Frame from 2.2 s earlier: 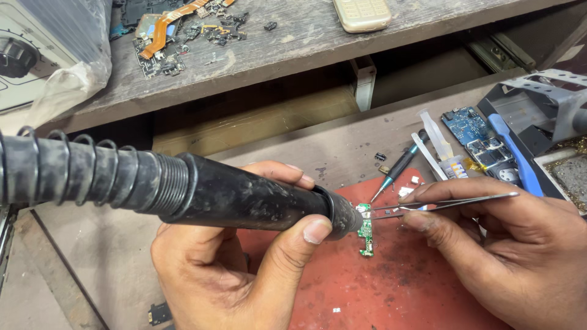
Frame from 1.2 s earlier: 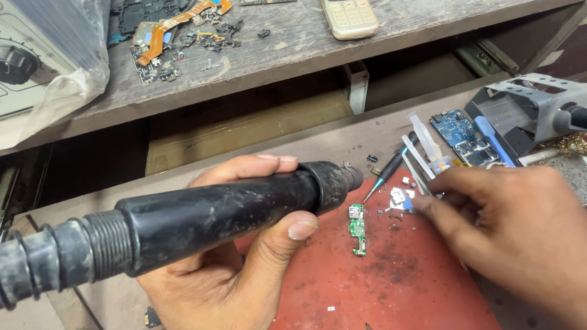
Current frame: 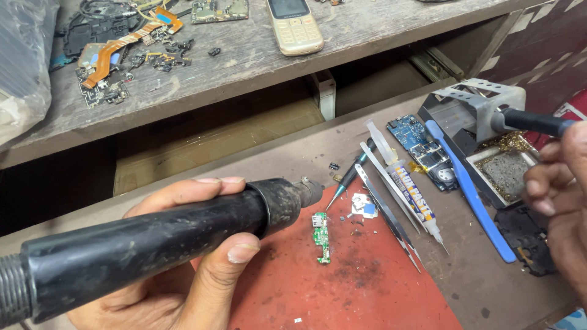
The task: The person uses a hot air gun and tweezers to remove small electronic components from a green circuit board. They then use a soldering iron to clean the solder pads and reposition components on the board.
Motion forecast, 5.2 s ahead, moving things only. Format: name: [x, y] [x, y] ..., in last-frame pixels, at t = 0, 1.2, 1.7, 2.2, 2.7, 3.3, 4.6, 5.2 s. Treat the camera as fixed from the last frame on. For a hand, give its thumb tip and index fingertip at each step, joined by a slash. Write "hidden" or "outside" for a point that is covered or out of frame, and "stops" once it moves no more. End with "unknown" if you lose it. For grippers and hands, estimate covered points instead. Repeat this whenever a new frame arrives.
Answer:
black hot air gun: [160, 240] [159, 239] [178, 233] [194, 232] [190, 229] [187, 231] stops
blue-grey soldering iron: [555, 126] hidden [577, 162] outside outside outside outside outside
left hand: [253, 229]/[206, 184] [247, 232]/[205, 189] [257, 230]/[209, 191] [235, 232]/[199, 195] [232, 230]/[198, 192] [229, 227]/[193, 188] stops

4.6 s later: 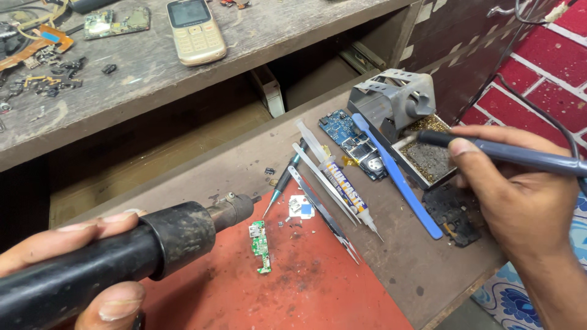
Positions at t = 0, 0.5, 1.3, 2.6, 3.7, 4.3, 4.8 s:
black hot air gun: [83, 275] [77, 275] [75, 275] [22, 290] [47, 275] stops
blue-grey soldering iron: [495, 150] [492, 152] [493, 156] [394, 205] [354, 206] [348, 208] [349, 208]
left hand: [139, 263]/[91, 230] [135, 260]/[86, 229] [137, 259]/[85, 228] [139, 264]/[86, 231] [142, 269]/[98, 238] [143, 267]/[99, 238] [142, 267]/[104, 243]
right hand: [456, 145]/[456, 129] [453, 147]/[455, 130] [448, 145]/[452, 130] [358, 215]/[355, 195] [310, 225]/[314, 210] [304, 227]/[305, 210] [304, 228]/[304, 214]

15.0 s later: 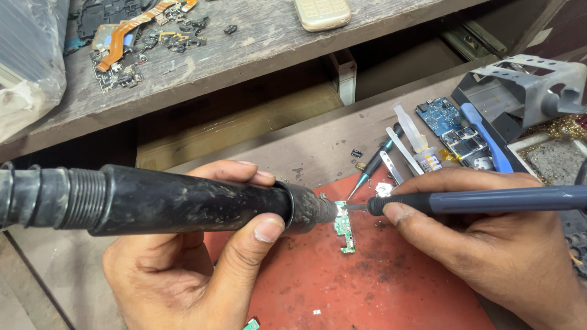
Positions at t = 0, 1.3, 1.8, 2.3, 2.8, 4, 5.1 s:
blue-grey soldering iron: [458, 203] [458, 202] [458, 203] [458, 202] [459, 201] [455, 193] [456, 175]
right hand: [399, 209]/[400, 195] [399, 209]/[398, 194] [398, 210]/[398, 194] [400, 210]/[401, 193] [398, 209]/[399, 193] [396, 204]/[399, 191] [398, 191]/[398, 187]

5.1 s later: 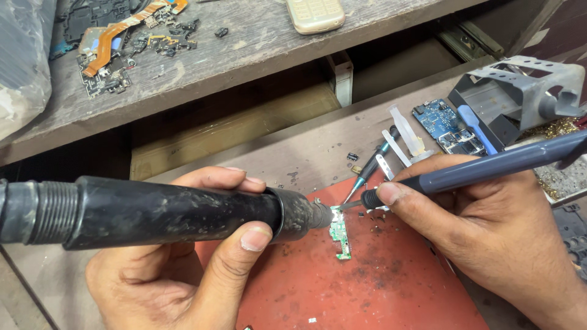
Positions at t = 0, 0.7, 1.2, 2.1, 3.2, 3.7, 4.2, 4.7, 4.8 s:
blue-grey soldering iron: [449, 178] [448, 181] [449, 182] [451, 206] [453, 216] stops
left hand: [263, 219]/[233, 180] [263, 220]/[233, 180] [260, 222]/[234, 182] [266, 222]/[238, 182] [267, 224]/[238, 184] [262, 225]/[231, 187] [263, 226]/[235, 190] [265, 228]/[240, 192] [265, 229]/[241, 190]
right hand: [391, 194]/[392, 191] [391, 195]/[396, 194] [392, 196]/[394, 194] [392, 217]/[392, 204] stops

